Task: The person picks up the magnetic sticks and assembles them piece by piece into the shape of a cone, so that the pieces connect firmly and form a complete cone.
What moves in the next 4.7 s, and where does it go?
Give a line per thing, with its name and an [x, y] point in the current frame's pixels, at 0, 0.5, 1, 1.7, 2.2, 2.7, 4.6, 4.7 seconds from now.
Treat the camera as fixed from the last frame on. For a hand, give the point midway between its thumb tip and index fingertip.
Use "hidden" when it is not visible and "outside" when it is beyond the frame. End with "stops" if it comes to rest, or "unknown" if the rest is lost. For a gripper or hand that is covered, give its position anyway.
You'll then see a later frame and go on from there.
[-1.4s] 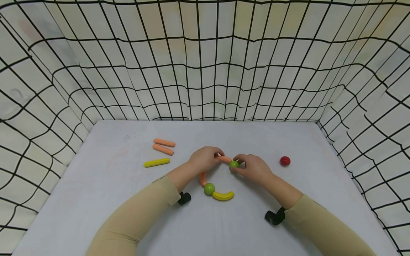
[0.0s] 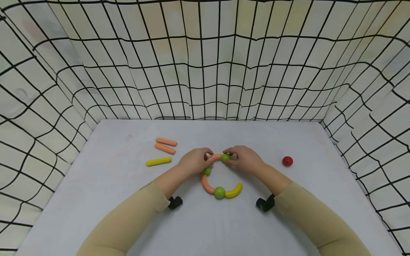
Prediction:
green magnetic ball: [220, 193] [226, 194] [226, 194] [226, 194] [226, 194] [226, 193] [230, 185] [230, 185]
curved peach magnetic stick: [206, 186] [212, 190] [211, 190] [211, 190] [211, 190] [211, 190] [214, 187] [215, 187]
curved yellow magnetic stick: [235, 192] [240, 191] [240, 191] [240, 191] [240, 190] [239, 188] [239, 177] [239, 177]
right hand: [217, 158] [215, 158] [223, 163] [234, 181] [233, 187] [233, 185] [229, 172] [229, 172]

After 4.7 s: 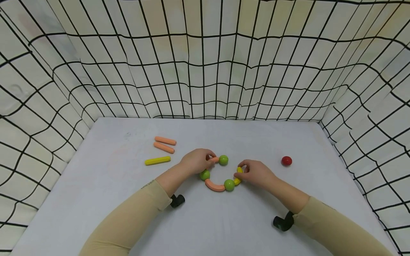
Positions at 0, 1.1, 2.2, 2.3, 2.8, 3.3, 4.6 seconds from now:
green magnetic ball: [205, 175] [205, 175] [204, 175] [204, 175] [207, 178] [210, 182] [210, 183]
curved peach magnetic stick: [214, 187] [213, 188] [213, 187] [213, 187] [219, 189] [223, 190] [224, 190]
curved yellow magnetic stick: [238, 177] [238, 175] [233, 173] [234, 172] [234, 171] [234, 168] [233, 168]
right hand: [228, 171] [228, 169] [223, 165] stops

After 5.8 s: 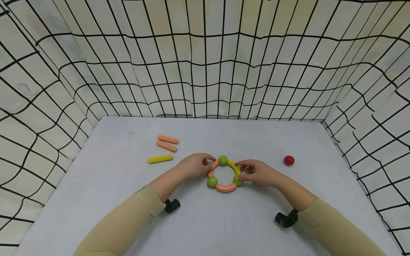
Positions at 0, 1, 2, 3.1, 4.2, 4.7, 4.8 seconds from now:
straight yellow magnetic stick: [161, 159] [161, 159] [161, 159] [168, 157] [188, 148] [201, 147] [204, 146]
left hand: [207, 164] [174, 153] [160, 156] [161, 157] [182, 146] [194, 144] [198, 143]

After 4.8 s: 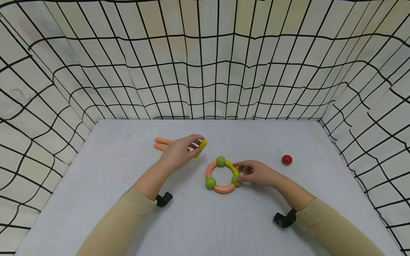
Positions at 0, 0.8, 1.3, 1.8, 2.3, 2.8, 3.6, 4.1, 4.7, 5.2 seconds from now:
green magnetic ball: [236, 181] [236, 181] [236, 181] [236, 181] [236, 181] [236, 181] [235, 181] [231, 184] [227, 185] [227, 186]
green magnetic ball: [211, 183] [211, 183] [211, 183] [211, 183] [211, 183] [211, 183] [209, 180] [207, 173] [205, 170] [205, 170]
curved peach magnetic stick: [210, 168] [210, 168] [210, 168] [210, 168] [210, 168] [210, 168] [212, 165] [214, 161] stops
curved peach magnetic stick: [224, 190] [224, 190] [224, 190] [224, 190] [224, 190] [224, 190] [222, 189] [216, 185] [212, 184] [212, 184]
straight yellow magnetic stick: [201, 147] [218, 147] [222, 150] [222, 149] [222, 150] [222, 150] [224, 150] [228, 149] [230, 151] [230, 151]
left hand: [195, 144] [211, 144] [214, 148] [215, 148] [208, 149] [200, 172] [201, 178] [199, 170] stops
right hand: [227, 172] [226, 172] [226, 172] [226, 172] [226, 172] [226, 175] [228, 180] [225, 181] [222, 183] [225, 172]

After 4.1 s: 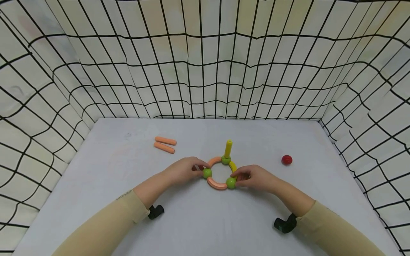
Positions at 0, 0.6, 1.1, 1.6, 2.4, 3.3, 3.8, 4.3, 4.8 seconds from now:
left hand: [199, 170] [198, 167] [199, 168] [198, 167] [193, 159] [166, 146] [166, 147] stops
right hand: [225, 181] [222, 183] [226, 172] stops

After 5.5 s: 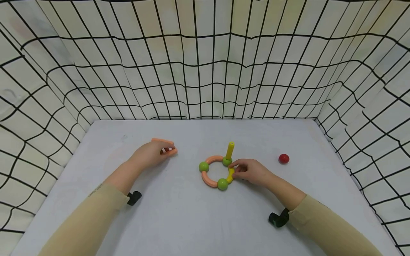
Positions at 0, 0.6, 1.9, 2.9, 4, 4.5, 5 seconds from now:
green magnetic ball: [222, 184] [222, 184] [222, 184] [222, 184] [219, 183] [213, 180] [211, 179]
green magnetic ball: [204, 167] [204, 167] [204, 167] [204, 167] [203, 164] [203, 159] [203, 157]
curved peach magnetic stick: [208, 181] [208, 181] [208, 181] [208, 181] [205, 178] [202, 172] [201, 171]
straight peach magnetic stick: [170, 153] [180, 150] [207, 155] [208, 157] [207, 155] [207, 151] [207, 149]
left hand: [168, 152] [176, 149] [202, 153] [198, 152] [190, 158] [191, 165] [191, 166]

